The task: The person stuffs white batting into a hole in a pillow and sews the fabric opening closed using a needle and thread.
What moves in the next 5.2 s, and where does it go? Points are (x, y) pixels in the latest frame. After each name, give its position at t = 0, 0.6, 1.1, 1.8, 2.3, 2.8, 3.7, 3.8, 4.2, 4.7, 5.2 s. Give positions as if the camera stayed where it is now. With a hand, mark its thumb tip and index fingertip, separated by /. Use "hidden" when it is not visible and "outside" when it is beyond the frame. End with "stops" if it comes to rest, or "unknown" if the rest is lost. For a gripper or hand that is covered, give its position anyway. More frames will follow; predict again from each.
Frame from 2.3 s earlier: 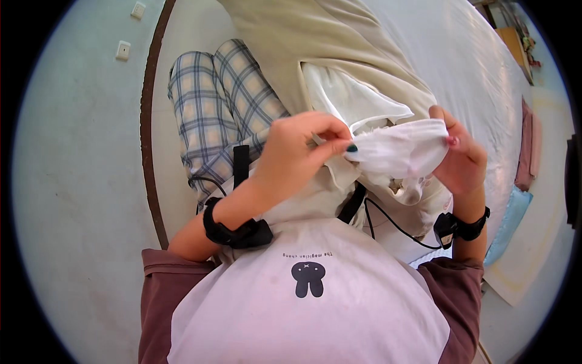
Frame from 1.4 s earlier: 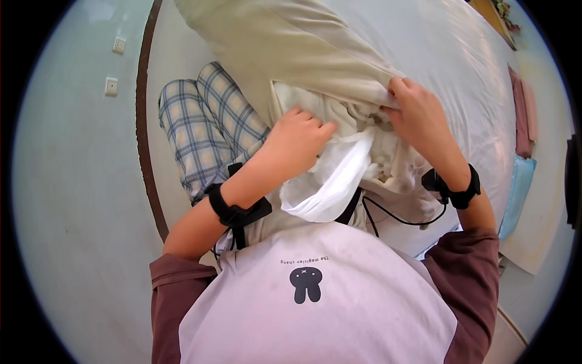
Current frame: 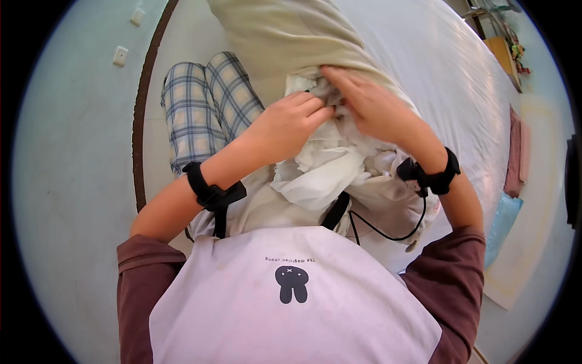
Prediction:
long beige pillow: (305, 50) (300, 42) (307, 44) (331, 44) (367, 55) (367, 55) (367, 55) (367, 55) (360, 65) (357, 68) (353, 71)
white lining fabric: (323, 173) (324, 166) (326, 170) (327, 169) (339, 129) (355, 124) (324, 120) (327, 119) (315, 120) (309, 122) (292, 128)
clump of white batting: (380, 159) (380, 159) (380, 159) (380, 159) (380, 159) (380, 159) (380, 159) (380, 159) (380, 159) (394, 158) (391, 163)
left hand: (310, 126)/(325, 115) (303, 119)/(317, 109) (323, 134)/(336, 123) (326, 111)/(320, 104) (356, 35)/(370, 41) (325, 23)/(333, 26) (288, 104)/(298, 94) (289, 85)/(297, 84) (265, 80)/(282, 79) (229, 95)/(231, 106) (229, 96)/(231, 95)
right hand: (348, 98)/(328, 72) (357, 92)/(339, 76) (349, 106)/(346, 101) (365, 118)/(342, 104) (357, 153)/(354, 129) (432, 158)/(427, 156) (400, 178)/(408, 169) (369, 187)/(375, 179) (346, 198)/(353, 209) (361, 198)/(377, 169) (380, 198)/(383, 179)

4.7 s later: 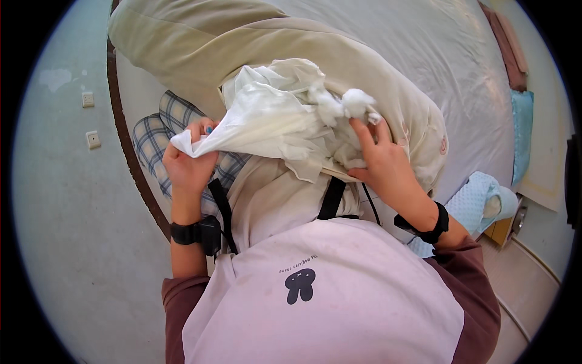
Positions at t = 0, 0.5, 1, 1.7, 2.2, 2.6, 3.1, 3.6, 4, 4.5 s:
long beige pillow: (273, 44) (271, 49) (252, 49) (252, 49) (252, 49) (258, 47) (268, 55) (280, 53) (267, 45) (267, 45)
white lining fabric: (264, 116) (254, 129) (240, 124) (286, 177) (248, 164) (290, 162) (290, 98) (329, 147) (313, 164) (346, 189)
clump of white batting: (350, 123) (351, 129) (423, 99) (424, 82) (310, 130) (302, 128) stops
left hand: (179, 137)/(186, 145) (182, 135)/(184, 133) (315, 138)/(318, 122) (315, 230)/(341, 218) (336, 202)/(357, 187) (310, 215)/(319, 198) (324, 138)/(331, 124) (311, 129)/(325, 109) (236, 179)/(238, 155) (246, 178)/(258, 162)
right hand: (355, 162)/(357, 127) (373, 156)/(368, 135) (449, 105)/(440, 78) (444, 93)/(434, 59) (351, 144)/(329, 131) (384, 149)/(380, 141) (411, 205)/(413, 201) (357, 165)/(369, 156) (424, 179)/(421, 177) (411, 206)/(398, 185)

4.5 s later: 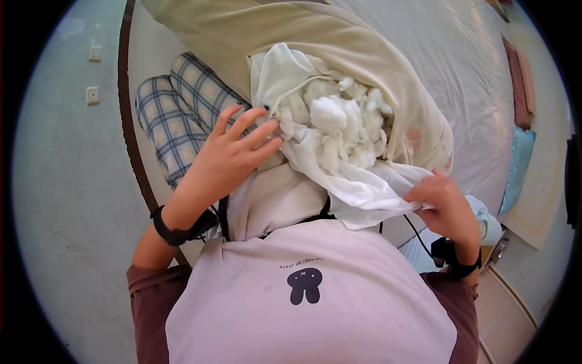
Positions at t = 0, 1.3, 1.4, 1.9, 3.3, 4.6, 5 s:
long beige pillow: (296, 25) (296, 25) (296, 25) (296, 25) (296, 25) (310, 39) (303, 44)
white lining fabric: (355, 187) (359, 114) (361, 95) (350, 99) (304, 177) (328, 105) (291, 106)
clump of white batting: (336, 118) hidden hidden hidden (295, 121) hidden (325, 101)
left hand: (255, 157)/(273, 142) (270, 30)/(268, 29) (357, 136)/(364, 124) (326, 147)/(330, 131) (275, 252)/(274, 188) (344, 148)/(365, 128) (364, 181)/(364, 179)
right hand: (415, 214)/(406, 192) (443, 93)/(421, 89) (419, 125)/(410, 111) (367, 138)/(366, 120) (317, 87)/(326, 63) (383, 180)/(383, 176) (374, 211)/(374, 205)

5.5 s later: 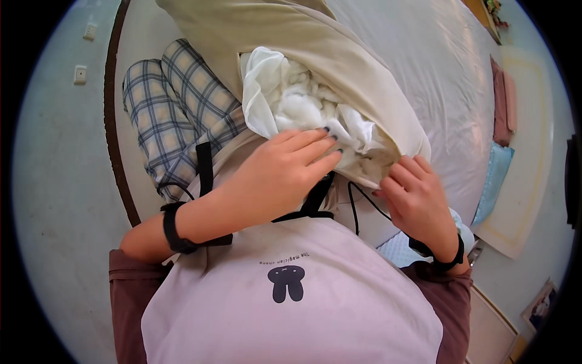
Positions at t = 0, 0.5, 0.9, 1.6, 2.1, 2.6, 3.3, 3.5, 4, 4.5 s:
long beige pillow: (296, 38) (292, 43) (293, 45) (298, 47) (310, 45) (299, 43) (276, 39) (281, 32) (280, 38) (278, 48)
white lining fabric: (268, 105) (293, 104) (280, 97) (279, 98) (293, 96) (285, 108) (289, 127) (300, 118) (294, 123) (278, 112)
left hand: (314, 169)/(335, 153) (350, 176)/(366, 171) (354, 167)/(371, 168) (356, 160)/(367, 154) (350, 144)/(358, 137) (338, 195)/(344, 192) (220, 89)/(227, 82) (212, 66)/(218, 58) (210, 67)/(219, 63) (247, 83)/(248, 71)
right hand: (383, 191)/(392, 186) (349, 215)/(350, 209) (392, 202)/(389, 197) (398, 196)/(394, 191) (364, 199)/(384, 180) (349, 265)/(331, 304) (283, 90)/(274, 76) (281, 78)/(271, 62) (289, 96)/(277, 74) (310, 122)/(318, 116)

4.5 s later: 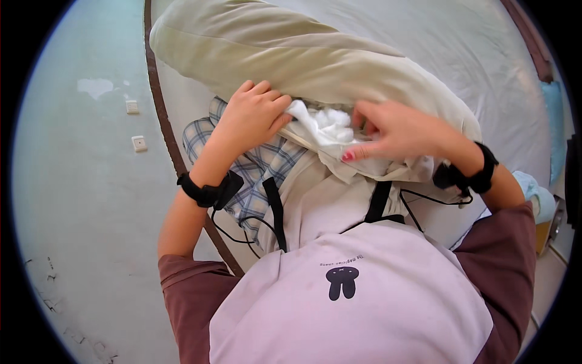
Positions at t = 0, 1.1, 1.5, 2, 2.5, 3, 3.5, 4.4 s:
long beige pillow: (305, 73) (312, 65) (311, 67) (312, 67) (305, 60) (316, 52) (361, 63) (373, 75)
white lining fabric: (323, 132) (358, 124) (352, 121) (372, 131) (365, 122) (412, 107) (500, 112) (473, 110)
left hand: (287, 116)/(283, 105) (322, 102)/(332, 93) (303, 126)/(331, 112) (338, 131)/(353, 119) (280, 117)/(290, 98) (265, 88)/(263, 82) (398, 113)/(410, 95) (379, 94)/(375, 65)
right hand: (351, 133)/(359, 124) (345, 157)/(358, 147) (375, 120)/(380, 115) (396, 156)/(390, 144) (428, 177)/(439, 165) (502, 158)/(500, 155) unknown

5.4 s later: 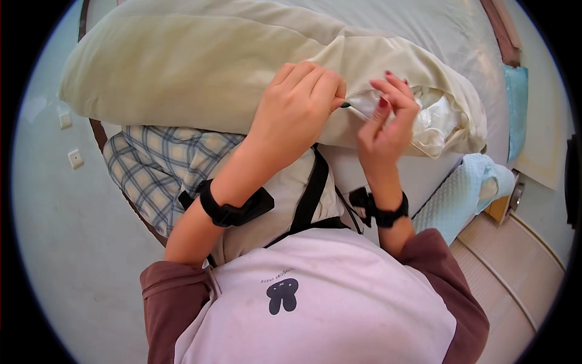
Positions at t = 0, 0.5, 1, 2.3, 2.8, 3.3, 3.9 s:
long beige pillow: (277, 73) (241, 81) (117, 244) (168, 224) (166, 227) (150, 244) (138, 237)
white lining fabric: (429, 118) (419, 132) hidden (216, 144) (220, 129) (169, 149) (153, 145)
sewing needle with thread: (385, 98) (365, 128) (447, 123) (217, 201) (161, 177) (147, 195) (132, 177)
left hand: (337, 105)/(330, 94) (183, 111)/(171, 80) (98, 297)/(83, 301) (184, 223)/(156, 210) (174, 221)/(163, 220) (162, 232)/(145, 228) (156, 236)/(147, 235)
right hand: (376, 93)/(380, 90) (361, 123)/(363, 118) (428, 133)/(426, 120) (214, 202)/(211, 191) (169, 188)/(168, 183) (149, 206)/(152, 197) (140, 194)/(141, 194)

